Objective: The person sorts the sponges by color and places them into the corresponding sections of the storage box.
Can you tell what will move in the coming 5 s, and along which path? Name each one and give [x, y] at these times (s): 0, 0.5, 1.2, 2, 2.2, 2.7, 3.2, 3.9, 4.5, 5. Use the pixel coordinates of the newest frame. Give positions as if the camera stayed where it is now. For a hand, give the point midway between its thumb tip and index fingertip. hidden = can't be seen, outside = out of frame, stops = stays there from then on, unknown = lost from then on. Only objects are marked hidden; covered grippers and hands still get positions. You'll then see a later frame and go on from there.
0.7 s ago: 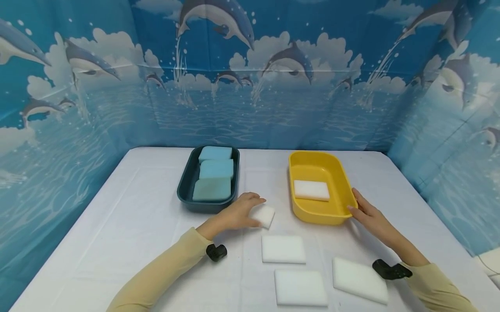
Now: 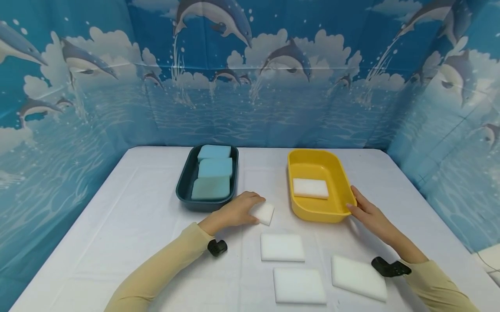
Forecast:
white sponge: [263, 212] [265, 211] [267, 207] [276, 194] [280, 192] [290, 189] [305, 191] [327, 194] [333, 199] [328, 202]
left hand: [270, 210] [273, 210] [275, 205] [284, 192] [287, 190] [298, 188] [312, 189] [333, 192] [340, 198] [333, 201]

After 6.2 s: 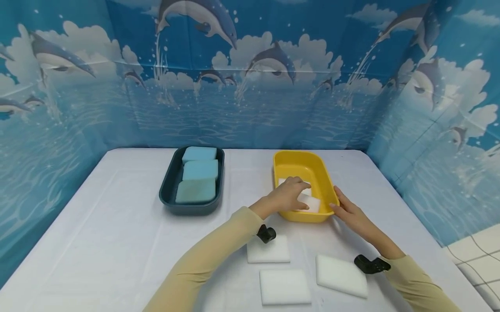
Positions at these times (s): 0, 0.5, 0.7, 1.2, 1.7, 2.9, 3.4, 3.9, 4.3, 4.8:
white sponge: [268, 250] [268, 250] [268, 250] [268, 250] [268, 250] [268, 250] [270, 248] [269, 246] [269, 245] [270, 239]
left hand: [317, 197] [315, 196] [314, 197] [303, 204] [288, 219] [270, 245] [270, 249] [269, 246] [268, 244] [270, 239]

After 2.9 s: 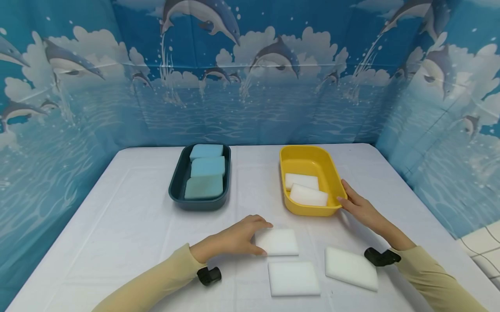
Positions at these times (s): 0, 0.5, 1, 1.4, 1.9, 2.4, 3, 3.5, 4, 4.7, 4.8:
white sponge: [277, 242] [277, 242] [276, 241] [276, 239] [277, 234] [283, 225] [294, 213] [301, 199] [306, 187] [313, 177] [313, 177]
left hand: [277, 240] [278, 243] [276, 241] [275, 238] [277, 233] [283, 225] [293, 214] [300, 201] [305, 189] [312, 180] [313, 179]

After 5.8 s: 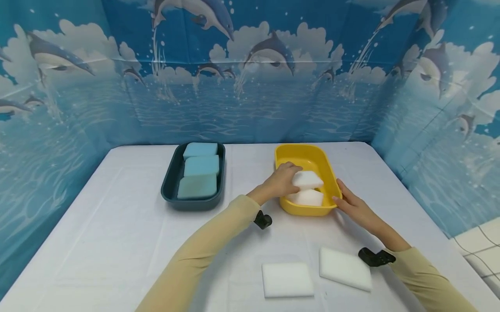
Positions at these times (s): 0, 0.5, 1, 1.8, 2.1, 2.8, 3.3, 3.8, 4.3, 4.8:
white sponge: [287, 280] [287, 280] [287, 280] [287, 280] [287, 280] [287, 280] [288, 280] [288, 279] [290, 270] [295, 223]
left hand: [309, 179] [309, 180] [307, 182] [295, 204] [289, 221] [285, 273] [284, 284] [284, 282] [286, 271] [290, 228]

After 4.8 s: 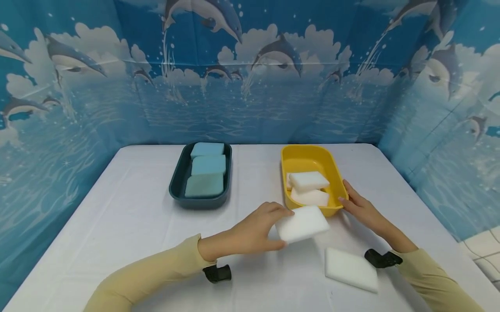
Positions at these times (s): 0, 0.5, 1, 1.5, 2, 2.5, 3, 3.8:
white sponge: [302, 224] [305, 198] [309, 192] [312, 190] [314, 188] [314, 180] [313, 181] [308, 193]
left hand: [298, 229] [303, 202] [306, 195] [308, 193] [314, 191] [312, 185] [315, 185] [291, 171]

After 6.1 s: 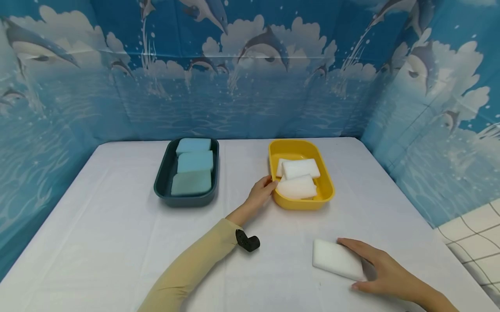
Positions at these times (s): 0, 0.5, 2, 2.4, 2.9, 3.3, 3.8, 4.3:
white sponge: [338, 260] [338, 258] [328, 195] [327, 184] [323, 177] [319, 174] [311, 169] [307, 167]
right hand: [351, 260] [350, 260] [341, 199] [339, 189] [335, 183] [331, 178] [323, 173] [320, 170]

